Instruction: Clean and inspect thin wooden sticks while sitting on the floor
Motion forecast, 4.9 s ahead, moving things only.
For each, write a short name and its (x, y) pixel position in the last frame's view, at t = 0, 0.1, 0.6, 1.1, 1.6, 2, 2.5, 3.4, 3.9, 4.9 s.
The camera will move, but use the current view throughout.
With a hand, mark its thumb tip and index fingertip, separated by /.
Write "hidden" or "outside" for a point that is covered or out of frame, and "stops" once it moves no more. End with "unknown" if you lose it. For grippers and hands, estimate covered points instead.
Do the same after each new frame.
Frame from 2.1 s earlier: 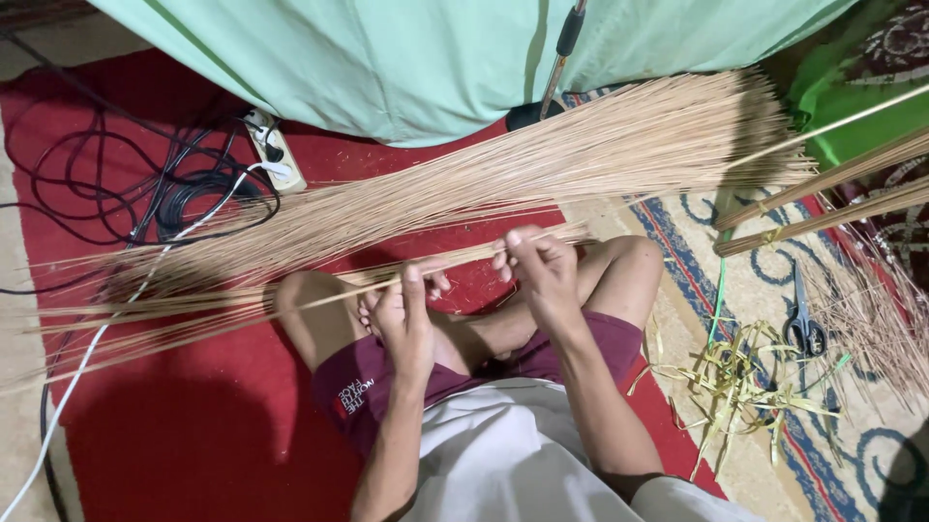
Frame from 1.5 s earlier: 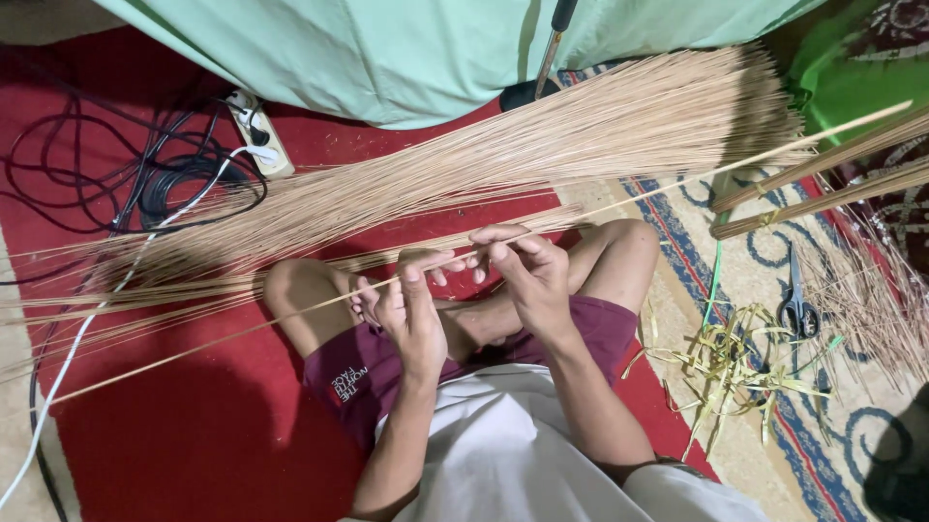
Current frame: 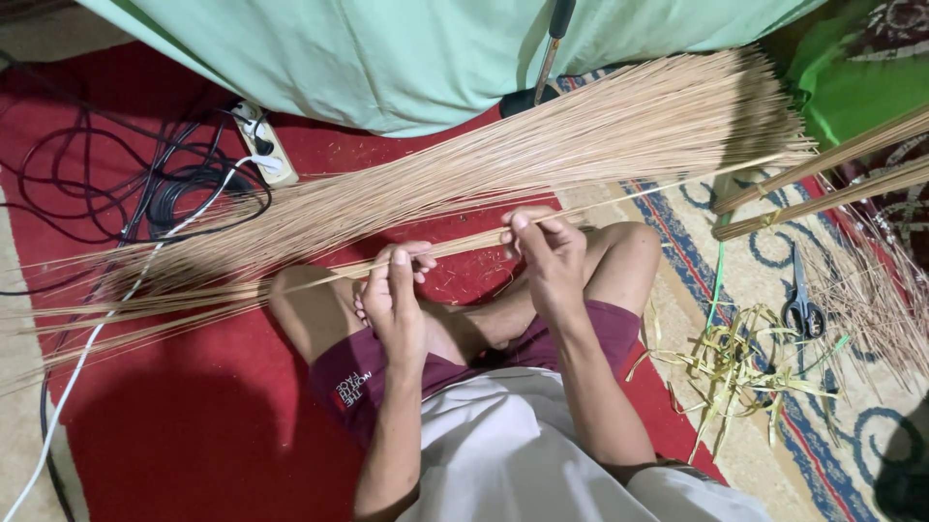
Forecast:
thin wooden stick: (428, 251) (406, 263) (359, 269) (337, 268) (332, 277) (360, 275) (360, 294) (356, 275) (342, 283) (324, 254)
left hand: (397, 254)/(424, 247) (413, 254)/(440, 251) (379, 257)/(408, 254) (387, 252)/(419, 251) (393, 256)/(415, 253) (428, 256)/(444, 257) (430, 260)/(448, 263) (374, 264)/(397, 275) (414, 260)/(442, 261) (454, 232)/(469, 231)
right hand: (518, 219)/(508, 221) (496, 235)/(489, 230) (525, 225)/(527, 211) (504, 233)/(499, 217) (558, 215)/(551, 205) (447, 269)/(446, 263) (492, 232)/(485, 261) (555, 222)/(503, 226) (530, 235)/(531, 261) (543, 216)/(541, 213)

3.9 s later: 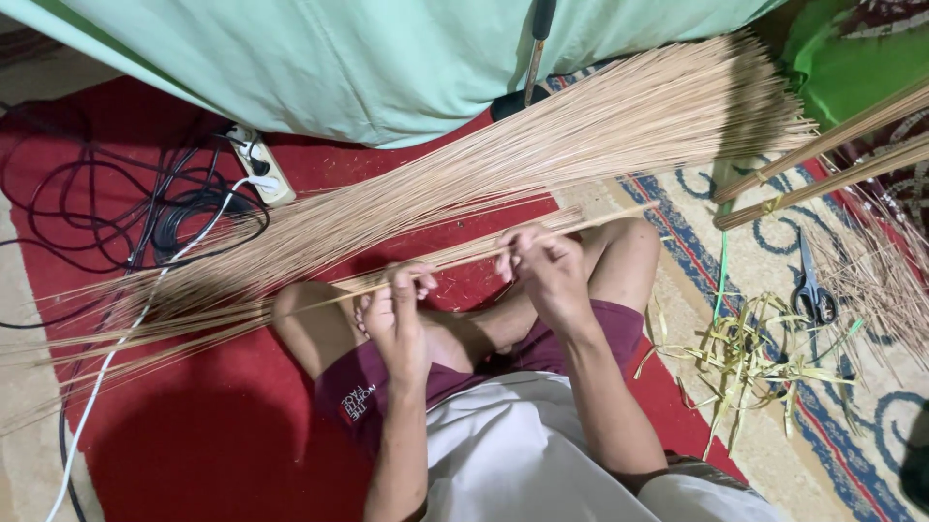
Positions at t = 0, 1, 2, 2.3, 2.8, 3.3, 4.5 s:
thin wooden stick: (331, 300) (312, 272) (332, 261) (332, 278) (332, 282) (332, 291) (328, 284)
left hand: (401, 273)/(431, 271) (439, 242)/(456, 240) (414, 234)/(437, 232) (424, 242)/(449, 240) (428, 259)/(436, 247) (439, 258)/(442, 261) (383, 264)/(392, 266)
right hand: (517, 240)/(521, 265) (530, 219)/(528, 217) (541, 206)/(534, 210) (551, 199)/(543, 211) (555, 229)/(547, 225) (563, 223)/(538, 246) (523, 241)/(519, 203)

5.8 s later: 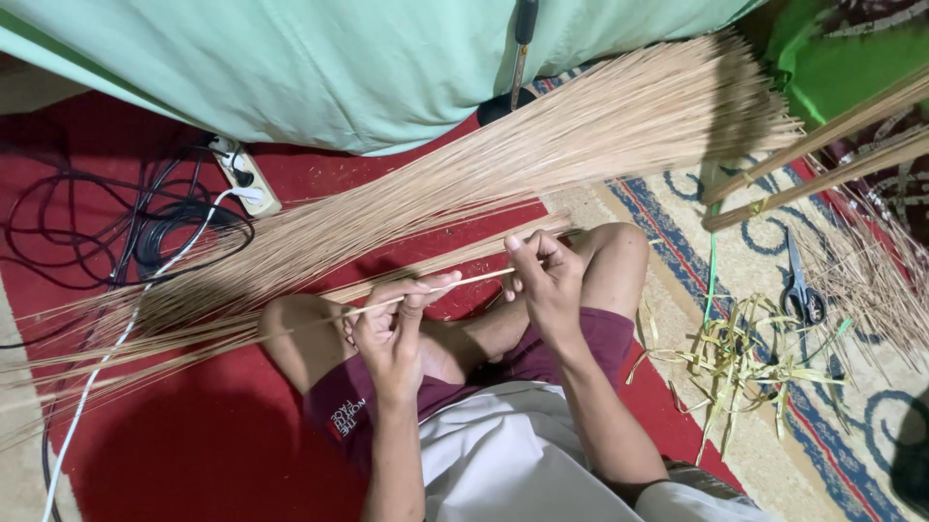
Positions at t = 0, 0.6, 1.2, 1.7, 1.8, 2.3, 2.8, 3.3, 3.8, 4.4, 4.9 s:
thin wooden stick: (334, 318) (306, 324) (307, 327) (300, 322) (298, 326) (287, 323) (280, 321) (274, 327) (282, 321) (287, 319) (290, 322)
left hand: (420, 289)/(431, 292) (414, 281)/(424, 278) (410, 288)/(421, 291) (399, 291)/(407, 287) (403, 289)/(411, 285) (398, 288)/(407, 286) (394, 287)/(404, 286) (400, 289)/(412, 288) (359, 293)/(372, 288) (369, 288)/(381, 286) (434, 271)/(419, 252)
right hand: (512, 240)/(512, 264) (503, 245)/(502, 253) (517, 239)/(517, 263) (487, 270)/(485, 265) (490, 262)/(489, 272) (487, 250)/(491, 255) (464, 285)/(456, 278) (469, 276)/(465, 281) (500, 265)/(492, 249) (520, 224)/(494, 255) (487, 246)/(484, 252)

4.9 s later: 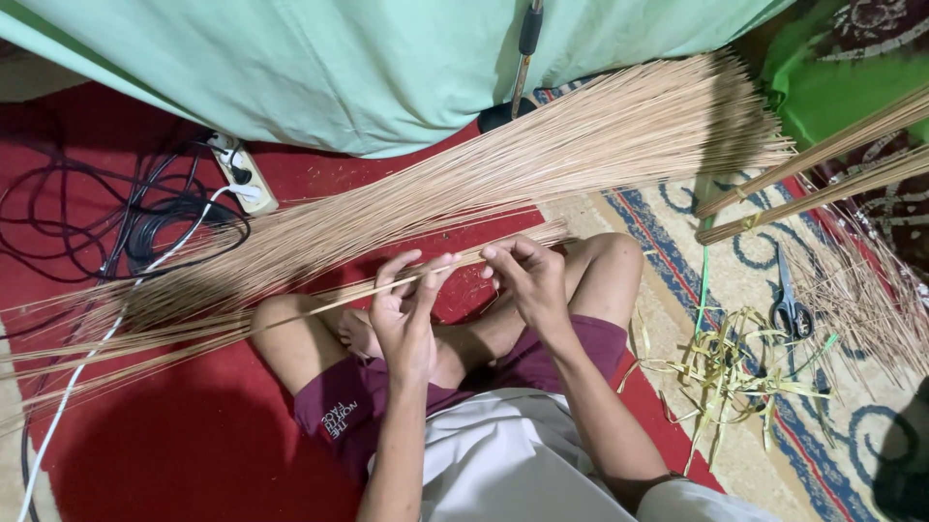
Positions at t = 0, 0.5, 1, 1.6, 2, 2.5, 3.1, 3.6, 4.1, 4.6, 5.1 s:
thin wooden stick: (287, 319) (299, 270) (311, 296) hidden hidden hidden hidden hidden hidden hidden hidden
thin wooden stick: hidden hidden hidden hidden (444, 218) (403, 228) (345, 265) (353, 288) (393, 280) (431, 275) (438, 272)
left hand: (434, 273)/(419, 254) (362, 247)/(379, 244) (386, 265)/(404, 274) (391, 257)/(397, 263) (393, 255)/(401, 258) (317, 237)/(340, 222) (297, 279)/(316, 266) (321, 290)/(348, 283) (327, 299)/(350, 287) (371, 291)/(400, 288) (353, 288)/(386, 278)
right hand: (486, 249)/(484, 256) (535, 212)/(535, 212) (557, 224)/(564, 228) (502, 224)/(512, 237) (475, 196)/(474, 208) (508, 174)/(510, 187) (415, 234)/(406, 239) (404, 258)/(398, 282) (432, 257)/(416, 237) (419, 274)/(407, 256) (465, 252)/(456, 240)

